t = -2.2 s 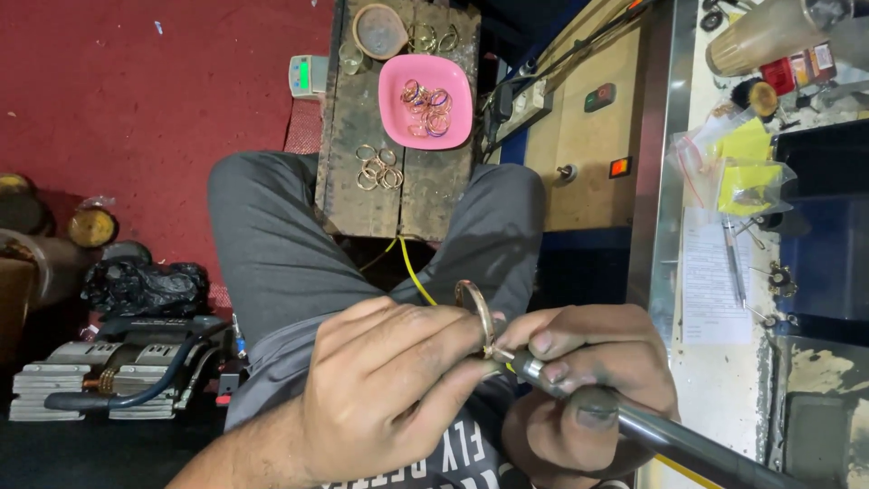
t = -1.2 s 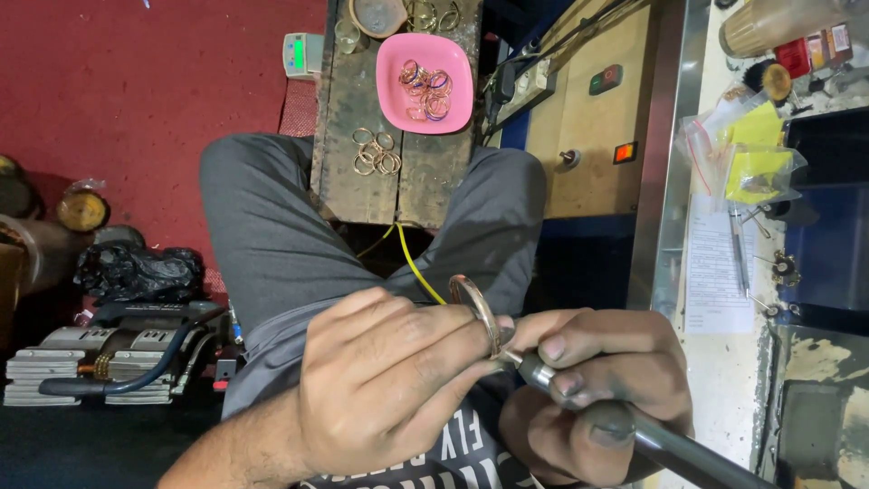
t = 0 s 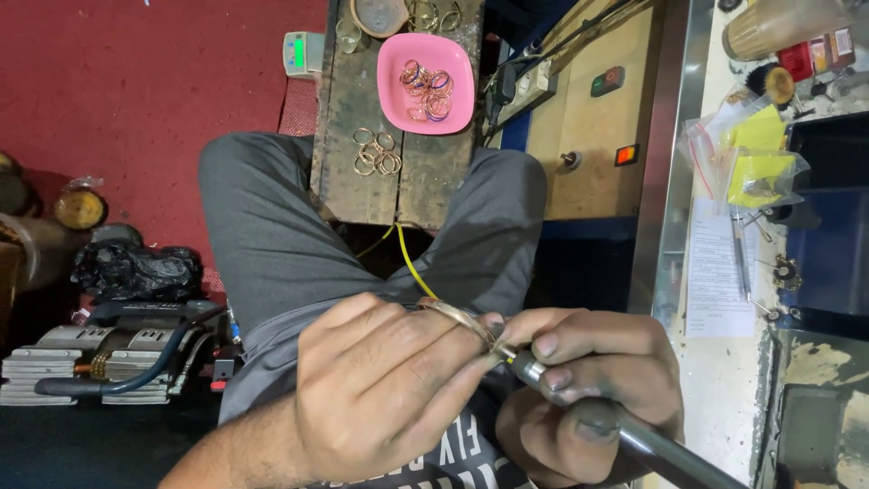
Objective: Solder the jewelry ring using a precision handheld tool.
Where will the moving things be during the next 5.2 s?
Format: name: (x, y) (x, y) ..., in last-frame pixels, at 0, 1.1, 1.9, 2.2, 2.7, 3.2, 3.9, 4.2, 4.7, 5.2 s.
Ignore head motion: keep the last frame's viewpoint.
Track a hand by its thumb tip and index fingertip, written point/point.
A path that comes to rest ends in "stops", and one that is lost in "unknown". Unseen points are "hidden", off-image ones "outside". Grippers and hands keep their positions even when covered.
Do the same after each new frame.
gold bangle ring: (460, 318) (468, 320) (477, 320) (491, 315) (478, 239) (486, 271) (471, 292) (474, 289) (478, 291) (483, 292)
rotary tool handpiece: (625, 431) (627, 436) (647, 448) (688, 446) (682, 418) (682, 395) (642, 409) (635, 400) stops
left hand: (497, 352)/(488, 336) (496, 360)/(486, 337) (504, 363)/(496, 342) (504, 368)/(506, 334) (486, 280)/(485, 252) (488, 312)/(498, 276) (496, 339)/(489, 302) stops
right hand: (604, 398)/(560, 390) (603, 414)/(556, 397) (617, 413)/(563, 391) (712, 470)/(653, 390) (660, 401)/(661, 351) (654, 370)/(649, 308) (611, 390)/(555, 351) (606, 379)/(547, 349) (604, 378)/(549, 354) (608, 380)/(552, 359)

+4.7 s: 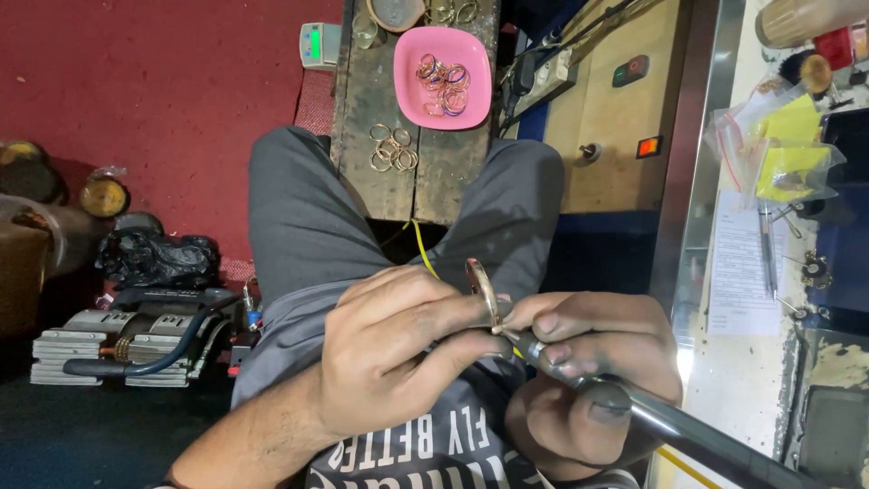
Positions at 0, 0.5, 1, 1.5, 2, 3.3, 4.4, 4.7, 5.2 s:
gold bangle ring: (485, 292) (490, 293) (466, 250) (463, 270) (471, 255) (490, 231) (492, 261) (506, 269) (519, 279)
rotary tool handpiece: (641, 410) (647, 412) (653, 419) (653, 406) (652, 409) (688, 441) (659, 397) (699, 423) (704, 431)
left hand: (500, 340)/(494, 310) (500, 339)/(497, 309) (471, 299)/(470, 280) (487, 310)/(479, 283) (475, 306)/(479, 287) (494, 282)/(499, 237) (494, 316)/(495, 291) (514, 320)/(513, 285) (518, 331)/(519, 305)
right hand: (612, 387)/(556, 359) (616, 389)/(559, 363) (635, 416)/(615, 358) (632, 388)/(612, 328) (623, 384)/(604, 330) (662, 421)/(646, 352) (637, 372)/(638, 336) (679, 398)/(688, 376) (682, 434)/(656, 378)

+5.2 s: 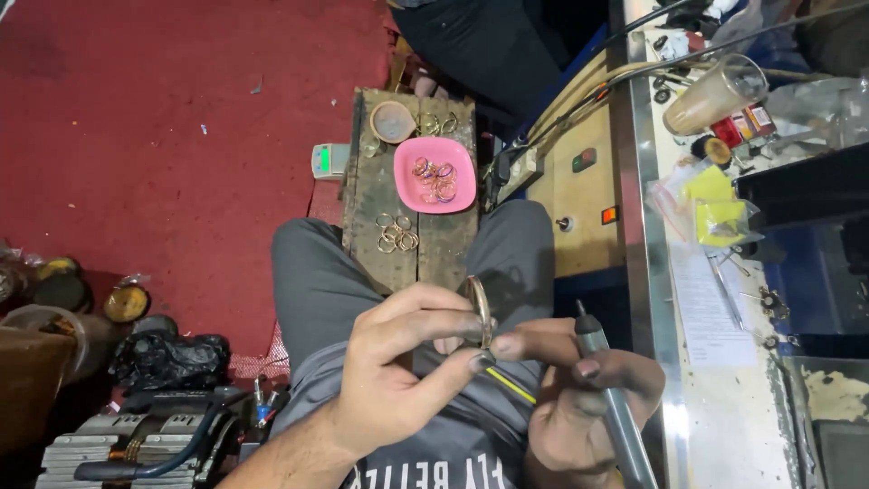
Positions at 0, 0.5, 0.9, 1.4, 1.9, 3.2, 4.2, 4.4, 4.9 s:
gold bangle ring: (479, 311) (471, 318) (477, 319) (473, 323) (475, 322) (469, 326) (465, 326) (461, 338) (457, 343)
rotary tool handpiece: (614, 399) (639, 419) (615, 423) (600, 417) (615, 423) (620, 411) (609, 413) (612, 422) (609, 424)
left hand: (483, 350)/(482, 329) (482, 357)/(478, 317) (484, 363)/(482, 335) (484, 363)/(479, 344) (486, 361)/(478, 341) (497, 361)/(486, 343) (492, 361)/(474, 331) (494, 361)/(475, 343) (493, 362)/(471, 354)
right hand: (594, 398)/(583, 372) (669, 471)/(591, 371) (590, 416)/(548, 392) (564, 392)/(544, 387) (538, 396)/(545, 384) (588, 388)/(538, 372) (561, 389)/(561, 384) (542, 390)/(565, 391) (543, 397)/(557, 385)

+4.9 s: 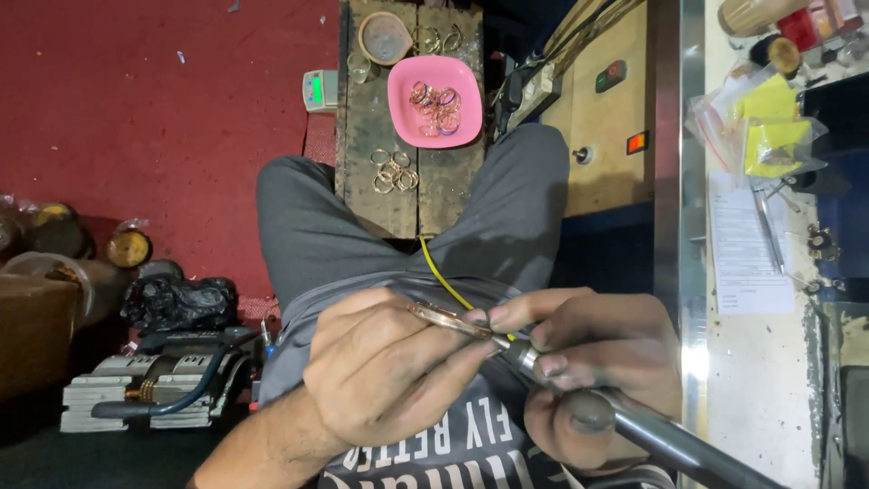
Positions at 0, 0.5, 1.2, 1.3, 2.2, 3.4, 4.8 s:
right hand: (552, 388)/(568, 369) (573, 401)/(567, 372) (552, 391)/(585, 387) (562, 416)/(563, 382) (547, 418)/(555, 381) (528, 391)/(559, 388) (534, 393)/(570, 396)

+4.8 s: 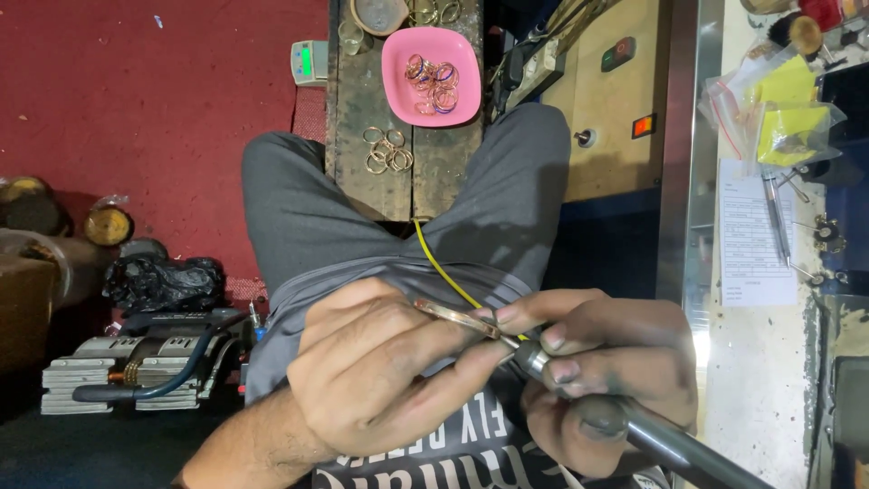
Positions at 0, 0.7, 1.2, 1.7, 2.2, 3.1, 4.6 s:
gold bangle ring: (456, 318) (451, 316) (465, 312) (466, 308) (473, 301) (486, 304) (498, 314)
rotary tool handpiece: (638, 427) (631, 428) (644, 428) (638, 430) (639, 432) (636, 439) (665, 451)
left hand: (512, 342)/(473, 335) (504, 339)/(473, 331) (513, 344)/(482, 328) (508, 346)/(483, 328) (505, 353)/(480, 326) (508, 353)/(482, 328) (505, 371)/(497, 342)
right hand: (543, 389)/(577, 390) (585, 406)/(567, 378) (562, 392)/(584, 381) (544, 396)/(576, 385) (604, 413)/(576, 383) (565, 418)/(570, 390) (633, 424)/(586, 390)

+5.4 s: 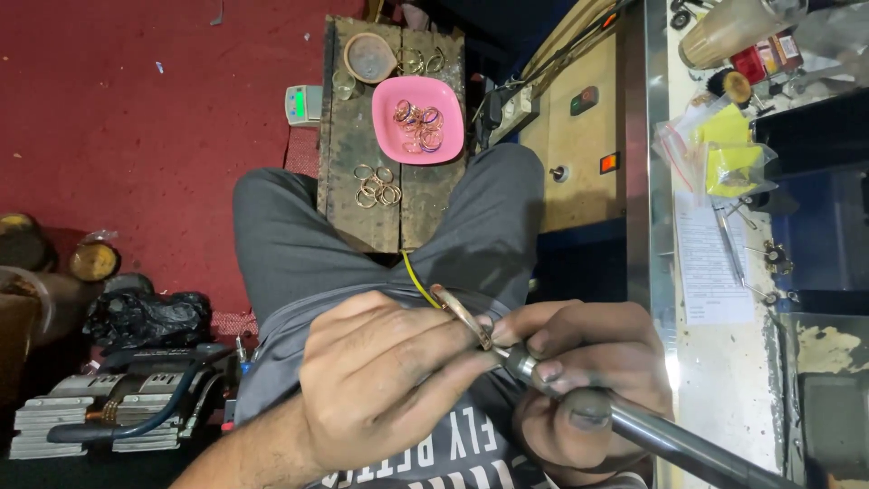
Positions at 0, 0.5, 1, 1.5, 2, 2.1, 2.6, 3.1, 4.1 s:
rotary tool handpiece: (626, 420) (621, 418) (615, 413) (612, 409) (608, 404) (606, 407) (605, 410) (609, 414) (616, 416)
left hand: (495, 356)/(478, 335) (493, 354)/(474, 336) (491, 341)/(472, 336) (491, 339)/(470, 329) (491, 337)/(472, 328) (489, 337)/(471, 327) (488, 340)/(469, 335) (488, 346)/(472, 334) (490, 349)/(475, 329)
right hand: (600, 404)/(557, 374) (591, 403)/(552, 375) (578, 394)/(548, 369) (579, 390)/(548, 363) (572, 383)/(546, 363) (571, 384)/(543, 360) (571, 388)/(541, 365) (576, 386)/(541, 367) (583, 392)/(549, 371)

